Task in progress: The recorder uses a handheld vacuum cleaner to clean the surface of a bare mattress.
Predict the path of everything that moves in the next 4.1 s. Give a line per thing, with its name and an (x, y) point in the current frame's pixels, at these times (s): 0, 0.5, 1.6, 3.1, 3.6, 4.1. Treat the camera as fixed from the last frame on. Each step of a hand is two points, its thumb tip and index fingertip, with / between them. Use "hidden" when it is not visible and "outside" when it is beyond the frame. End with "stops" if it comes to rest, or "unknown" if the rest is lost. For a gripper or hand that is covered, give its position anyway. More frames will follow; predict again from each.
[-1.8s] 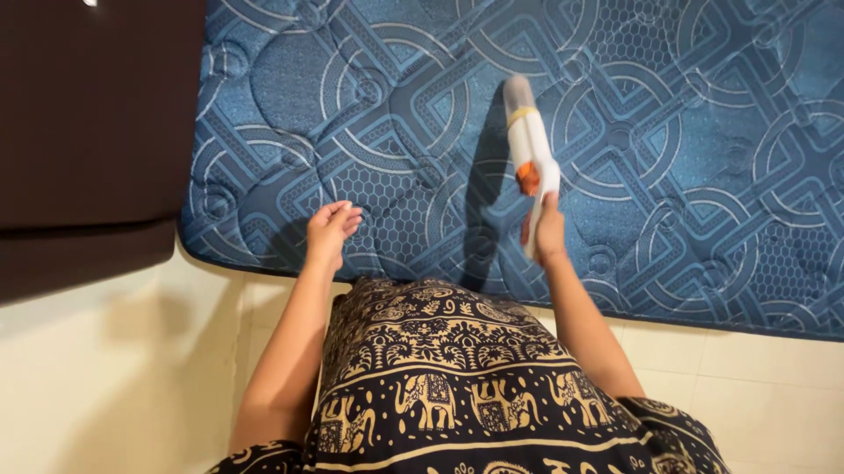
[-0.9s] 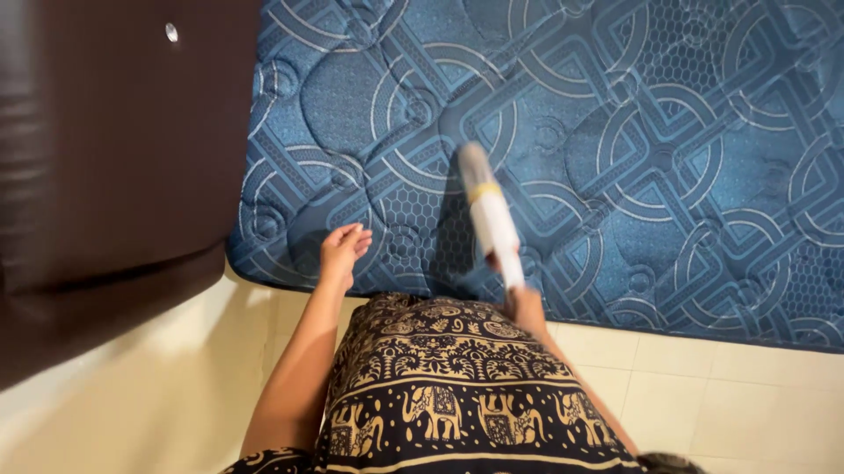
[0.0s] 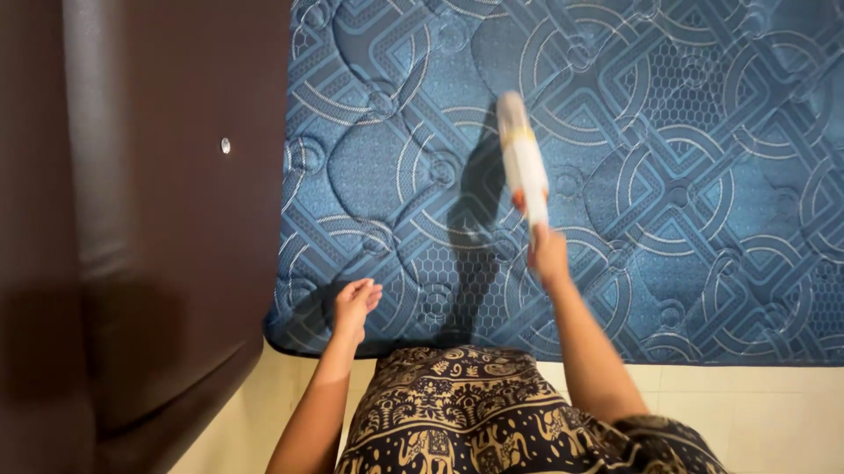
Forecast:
white and orange handheld vacuum cleaner: (525, 165) (554, 134) (596, 228) (669, 135) (659, 87) (648, 33)
left hand: (370, 284)/(373, 282) (378, 255)/(380, 255) (445, 245)/(443, 246) (511, 210)/(440, 194) stops
right hand: (539, 223)/(532, 248) (556, 187)/(554, 217) (602, 290)/(596, 309) (681, 200)/(665, 216) (677, 146)/(655, 166) (669, 77)/(646, 106)

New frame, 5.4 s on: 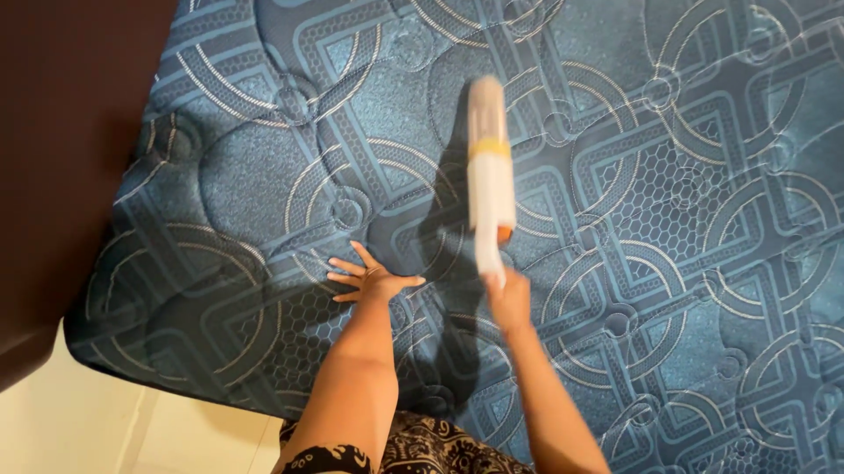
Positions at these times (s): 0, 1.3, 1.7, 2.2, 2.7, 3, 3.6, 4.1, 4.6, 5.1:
white and orange handheld vacuum cleaner: (491, 183) (433, 329) (508, 388) outside outside outside outside outside outside (69, 380)
left hand: (424, 281)/(347, 242) (288, 342)/(278, 300) (216, 378)/(214, 352) (255, 436)/(251, 406) outside/(202, 473) outside outside outside outside outside
right hand: (487, 272)/(492, 282) (411, 416)/(424, 415) (472, 438)/(464, 456) outside outside outside outside outside (251, 409)/(278, 395) (330, 385)/(386, 359)

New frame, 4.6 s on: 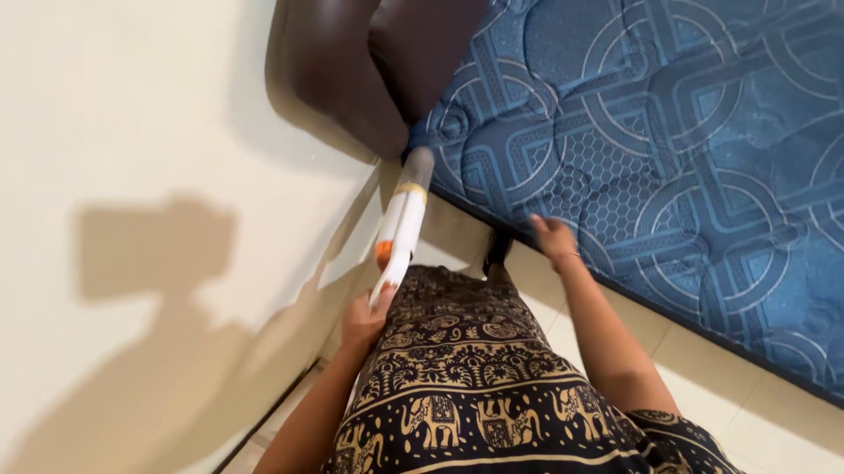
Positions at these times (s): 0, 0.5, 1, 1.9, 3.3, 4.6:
white and orange handheld vacuum cleaner: (402, 224) (449, 139) (461, 113) (520, 14) outside (494, 52)
left hand: (390, 291)/(382, 300) (442, 208)/(423, 225) (456, 181)/(439, 206) (518, 73)/(491, 108) outside (486, 116)/(476, 130)
right hand: (532, 216)/(539, 221) (572, 229)/(615, 221) (573, 232)/(613, 224) (569, 235)/(613, 219) (613, 150)/(658, 120) (618, 146)/(667, 111)

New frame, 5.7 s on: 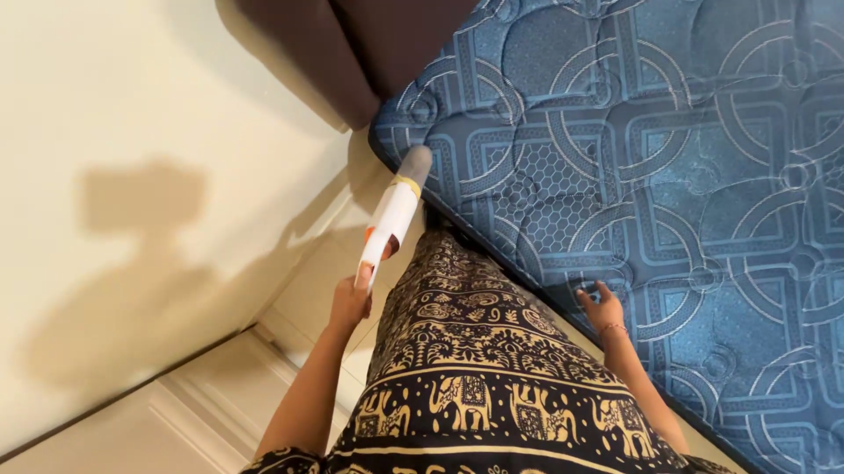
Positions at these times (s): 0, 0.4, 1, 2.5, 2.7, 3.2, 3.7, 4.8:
white and orange handheld vacuum cleaner: (394, 213) (424, 131) (436, 142) (489, 249) (487, 271) (504, 269) (539, 237) (581, 235)
left hand: (365, 265)/(368, 297) (403, 176)/(399, 217) (406, 184)/(395, 217) (388, 221)/(389, 224) (355, 216)/(357, 223) (376, 211)/(380, 211) (388, 210)/(391, 211) (393, 190)/(395, 191)
right hand: (577, 291)/(597, 281) (571, 287)/(592, 278) (537, 302)/(557, 296) (481, 313)/(471, 317) (475, 333)/(468, 337) (495, 337)/(483, 352) (533, 294)/(513, 303) (559, 289)/(543, 305)

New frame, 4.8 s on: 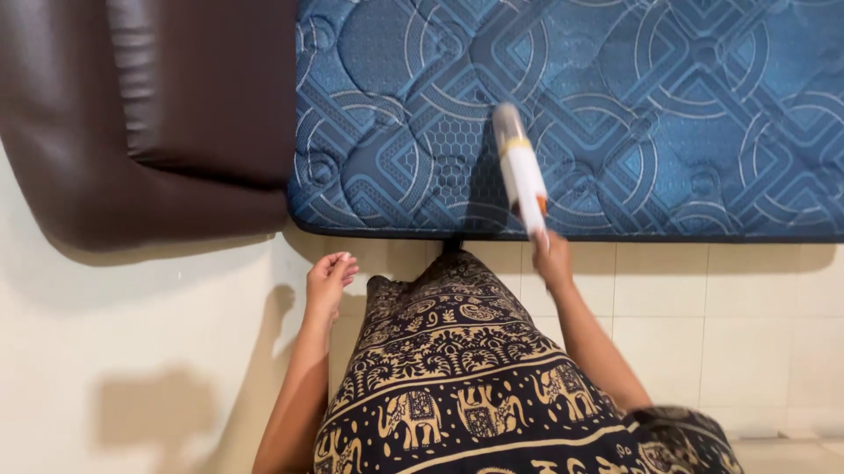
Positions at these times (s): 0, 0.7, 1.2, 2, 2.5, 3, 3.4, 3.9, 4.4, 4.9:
white and orange handheld vacuum cleaner: (521, 172) (509, 153) (489, 127) (452, 147) (404, 62) (373, 60) (359, 132) (323, 8) outside outside
left hand: (346, 257)/(348, 255) (360, 222)/(363, 222) (384, 188)/(385, 187) (355, 187)/(358, 188) (338, 155)/(343, 156) (331, 155)/(335, 156) (320, 160)/(325, 162) (326, 161)/(331, 162) (331, 156)/(337, 159) (330, 155)/(334, 157)
right hand: (538, 229)/(536, 250) (537, 212)/(541, 222) (533, 179)/(535, 200) (494, 200)/(505, 210) (427, 111)/(448, 135) (397, 118)/(425, 132) (392, 185)/(417, 183) (340, 67)/(374, 86) (334, 7)/(366, 35) (349, 5)/(367, 43)

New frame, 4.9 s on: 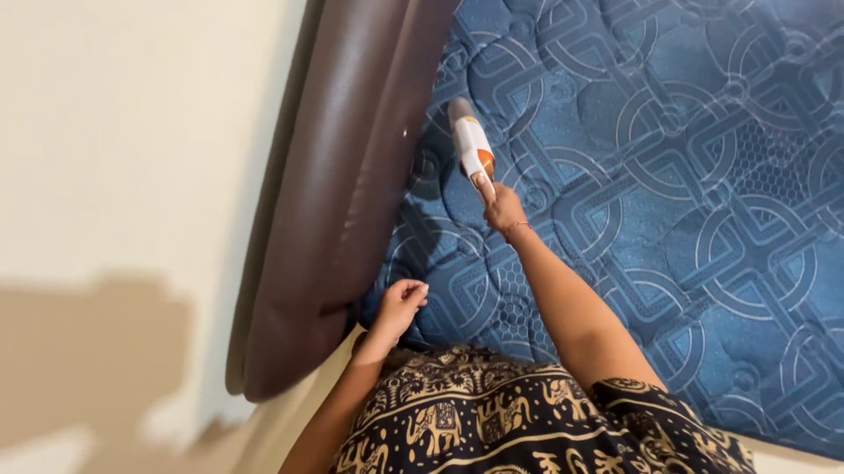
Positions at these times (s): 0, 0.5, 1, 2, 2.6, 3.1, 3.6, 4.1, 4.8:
white and orange handheld vacuum cleaner: (471, 144) (501, 213) (488, 174) (513, 155) (539, 199) (565, 182) (603, 162) (645, 151) (634, 65)
left hand: (425, 289)/(426, 289) (430, 275)/(431, 275) (425, 251)/(428, 252) (427, 243)/(430, 244) (422, 223)/(425, 225) (456, 172)/(458, 175) (472, 193)/(472, 195) (467, 212)/(422, 188) (491, 202)/(429, 179)
right hand: (480, 178)/(480, 202) (508, 266)/(519, 280) (495, 229)/(499, 244) (508, 213)/(523, 226) (538, 256)/(541, 268) (570, 241)/(560, 257) (612, 216)/(593, 236) (670, 202)/(635, 216) (666, 103)/(631, 125)

